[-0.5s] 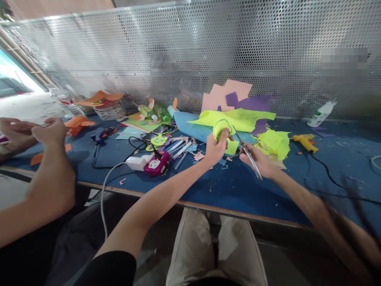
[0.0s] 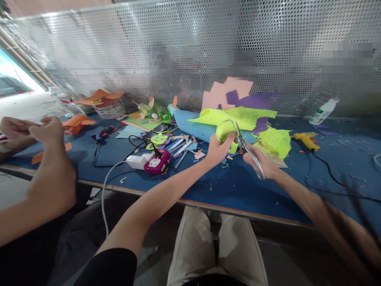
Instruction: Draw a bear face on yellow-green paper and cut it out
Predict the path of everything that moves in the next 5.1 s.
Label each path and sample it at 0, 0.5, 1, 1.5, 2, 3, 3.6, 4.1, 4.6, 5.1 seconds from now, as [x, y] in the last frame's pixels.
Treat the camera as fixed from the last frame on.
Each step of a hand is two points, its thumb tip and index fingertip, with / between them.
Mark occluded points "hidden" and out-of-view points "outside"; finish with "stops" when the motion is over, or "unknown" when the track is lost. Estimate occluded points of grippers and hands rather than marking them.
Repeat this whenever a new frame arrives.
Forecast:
yellow-green paper piece with bear face drawing: [226, 133] [226, 132] [227, 133] [229, 133] [228, 133] [229, 135] [230, 135] [234, 139] stops

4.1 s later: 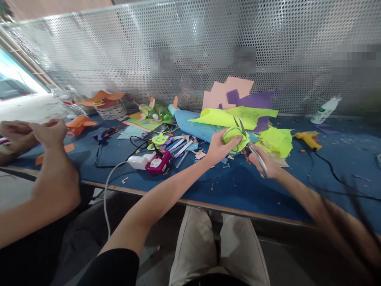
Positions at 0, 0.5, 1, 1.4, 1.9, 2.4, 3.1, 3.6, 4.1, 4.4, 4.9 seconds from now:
metal scissors: [249, 145] [249, 146] [249, 147] [249, 146] [249, 145] [267, 130] [264, 128] [266, 129] [267, 129] [277, 128] [286, 126]
yellow-green paper piece with bear face drawing: [235, 139] [234, 139] [235, 140] [236, 142] [236, 142] [235, 139] [238, 143] [240, 142] [240, 146] [244, 137] [248, 132]
left hand: [243, 136]/[238, 139] [240, 134]/[235, 140] [241, 137]/[236, 142] [243, 140]/[235, 144] [244, 141]/[234, 146] [240, 134]/[230, 141] [239, 134]/[233, 130] [240, 135]/[235, 140] [243, 140]/[237, 143] [232, 128]/[230, 133] [249, 156]/[247, 146]
right hand: [247, 155]/[248, 157] [248, 156]/[249, 159] [249, 157]/[248, 159] [250, 157]/[247, 159] [246, 159]/[249, 158] [257, 136]/[253, 142] [245, 144]/[253, 138] [247, 143]/[255, 137] [247, 143]/[255, 137] [256, 136]/[265, 134] [258, 135]/[267, 135]

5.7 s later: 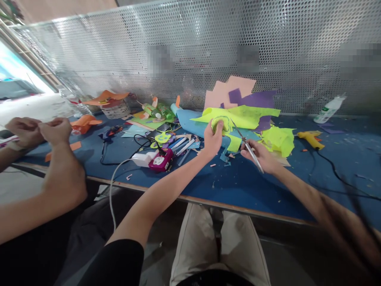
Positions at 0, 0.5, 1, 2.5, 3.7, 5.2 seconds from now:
yellow-green paper piece with bear face drawing: [223, 127] [224, 128] [229, 130] [231, 128] [230, 133] [229, 133]
left hand: [222, 120]/[221, 128] [225, 120]/[223, 128] [233, 125]/[226, 134] [238, 127]/[236, 134] [240, 129]/[238, 140] [239, 128]/[236, 138]

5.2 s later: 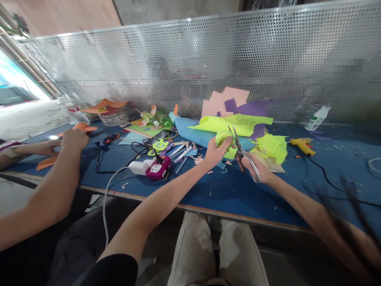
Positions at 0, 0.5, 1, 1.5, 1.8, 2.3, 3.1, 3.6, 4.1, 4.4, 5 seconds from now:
left hand: [235, 136]/[233, 145] [234, 137]/[232, 145] [234, 140]/[233, 146] [236, 141]/[233, 147] [236, 141]/[233, 147] [238, 143]/[235, 149] [236, 140]/[231, 147] stops

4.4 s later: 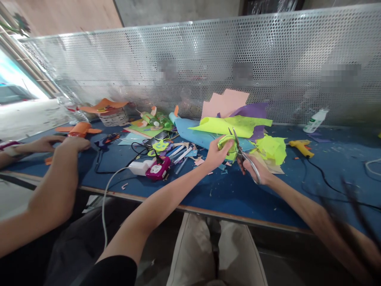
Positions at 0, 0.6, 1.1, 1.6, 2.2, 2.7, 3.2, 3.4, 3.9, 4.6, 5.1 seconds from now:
metal scissors: [240, 152] [242, 152] [242, 152] [243, 152] [244, 152] [245, 152] [249, 147] [245, 150] [240, 154] stops
yellow-green paper piece with bear face drawing: [227, 145] [228, 146] [229, 146] [229, 146] [228, 145] [230, 146] [234, 135] [230, 138] [224, 140] stops
left hand: [235, 140]/[232, 146] [236, 141]/[231, 149] [237, 142]/[230, 151] [239, 144]/[231, 152] [238, 142]/[230, 148] [239, 145]/[230, 151] [247, 158]/[236, 159] [240, 146]/[232, 157] [233, 139]/[231, 151] stops
right hand: [242, 161]/[241, 166] [244, 162]/[241, 166] [245, 164]/[240, 167] [245, 163]/[243, 166] [246, 163]/[243, 165] [246, 164]/[243, 164] [246, 154]/[245, 160] [241, 158]/[243, 162] [239, 162]/[239, 166] stops

